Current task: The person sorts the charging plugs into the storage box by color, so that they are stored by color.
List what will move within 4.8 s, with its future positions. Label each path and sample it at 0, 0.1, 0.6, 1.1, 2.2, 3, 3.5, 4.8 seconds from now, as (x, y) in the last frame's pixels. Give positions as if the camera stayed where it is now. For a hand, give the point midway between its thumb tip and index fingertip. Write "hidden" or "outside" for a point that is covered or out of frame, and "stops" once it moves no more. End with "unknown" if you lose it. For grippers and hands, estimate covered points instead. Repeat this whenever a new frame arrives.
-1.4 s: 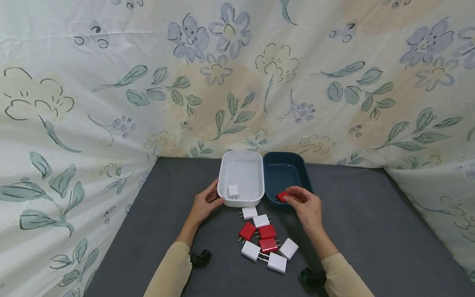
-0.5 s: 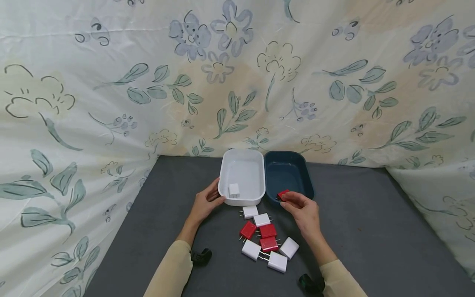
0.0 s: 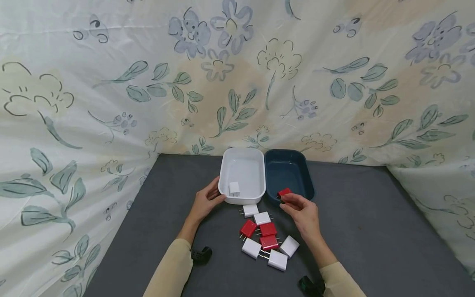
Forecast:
right hand: (285, 200) (284, 201) (281, 206) (278, 210) (275, 214) (270, 215) (268, 216) (272, 215)

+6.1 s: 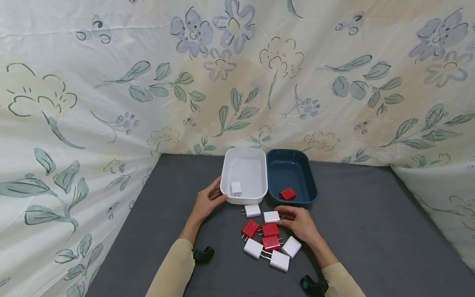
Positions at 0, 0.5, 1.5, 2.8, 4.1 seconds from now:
white charging plug: (271, 217) (273, 215) (270, 213) (265, 208) (257, 201)
right hand: (278, 216) (279, 214) (277, 213) (272, 209) (264, 201)

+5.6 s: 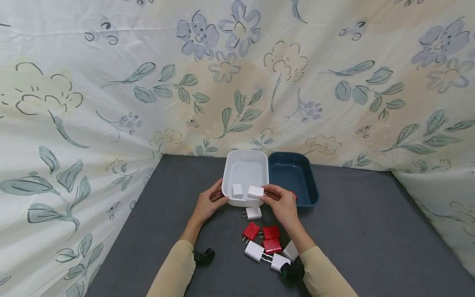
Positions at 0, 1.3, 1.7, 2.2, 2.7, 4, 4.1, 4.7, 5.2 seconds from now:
white charging plug: (255, 192) (252, 186) (251, 186) (257, 182) stops
right hand: (263, 193) (258, 187) (258, 186) (262, 185) (265, 189) (267, 197) (267, 197) (268, 200) (270, 203)

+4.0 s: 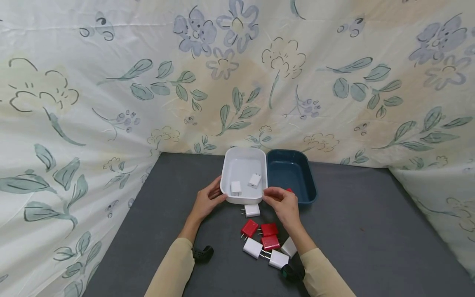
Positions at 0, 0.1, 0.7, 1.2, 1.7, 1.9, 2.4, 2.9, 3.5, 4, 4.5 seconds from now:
right hand: (265, 194) (265, 195) (266, 198) (268, 200) (270, 204) (270, 206) (271, 211) (271, 215) (270, 220) (270, 224) (272, 226)

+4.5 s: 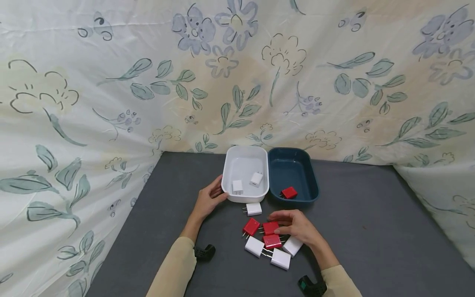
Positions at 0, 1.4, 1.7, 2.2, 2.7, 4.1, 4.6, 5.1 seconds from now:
red charging plug: (271, 228) (271, 227) (271, 226) (272, 225) (273, 222) (277, 214) (279, 212) (281, 208)
right hand: (274, 224) (276, 224) (276, 224) (278, 222) (280, 219) (284, 212) (285, 210) (289, 206)

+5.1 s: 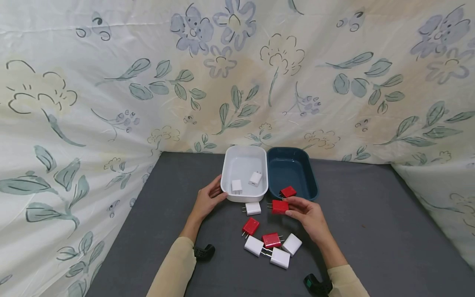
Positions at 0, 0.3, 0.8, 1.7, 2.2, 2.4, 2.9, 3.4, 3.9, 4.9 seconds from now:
red charging plug: (280, 207) (280, 206) (282, 205) (286, 198) (290, 195) (291, 194) (296, 191) (299, 188) (303, 186) (306, 183)
right hand: (288, 206) (288, 205) (291, 202) (296, 198) (299, 195) (300, 194) (306, 191) (308, 188) (312, 186) (316, 183)

